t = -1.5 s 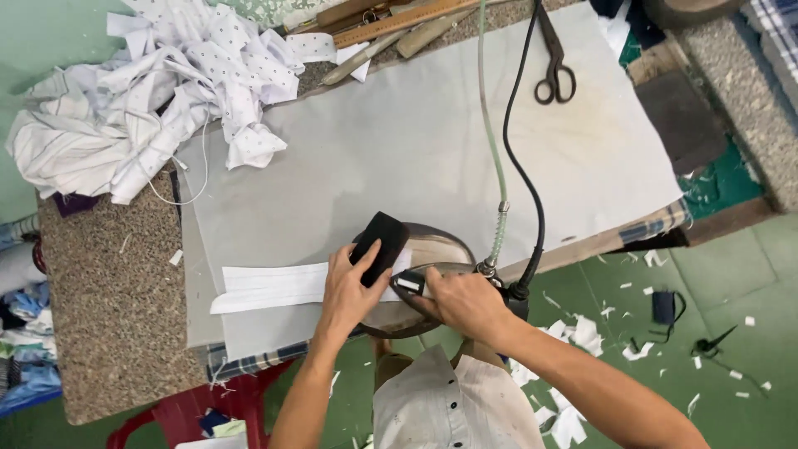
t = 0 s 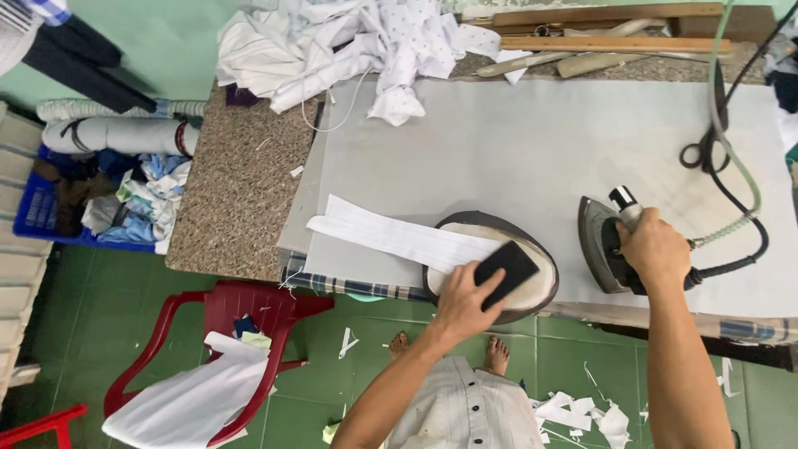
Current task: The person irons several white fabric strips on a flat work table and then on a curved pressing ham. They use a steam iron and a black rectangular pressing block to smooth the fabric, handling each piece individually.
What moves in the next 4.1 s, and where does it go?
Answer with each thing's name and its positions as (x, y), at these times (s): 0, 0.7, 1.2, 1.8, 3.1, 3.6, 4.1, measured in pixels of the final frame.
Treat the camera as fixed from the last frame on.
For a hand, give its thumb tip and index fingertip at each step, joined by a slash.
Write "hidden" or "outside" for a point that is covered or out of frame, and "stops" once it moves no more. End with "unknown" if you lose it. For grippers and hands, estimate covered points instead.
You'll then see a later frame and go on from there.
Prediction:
steam iron: (623, 247) (618, 249) (621, 247) (620, 242) (619, 246) (544, 261) (505, 248)
black rectangular pressing block: (505, 273) (279, 242) (283, 251) stops
white fabric collar strip: (399, 238) (399, 238) (419, 237) (476, 286) (484, 288) (479, 288) (474, 285)
left hand: (504, 302)/(505, 271) (296, 248)/(275, 237) (434, 252)/(420, 231) (542, 334)/(532, 315) (485, 295)/(481, 266) (477, 306)/(474, 265) (476, 301)/(465, 267)
right hand: (620, 224)/(647, 230) (623, 235)/(645, 233) (624, 232)/(645, 231) (617, 218)/(638, 217) (620, 224)/(634, 204) (538, 246)/(556, 225) (498, 216)/(522, 231)

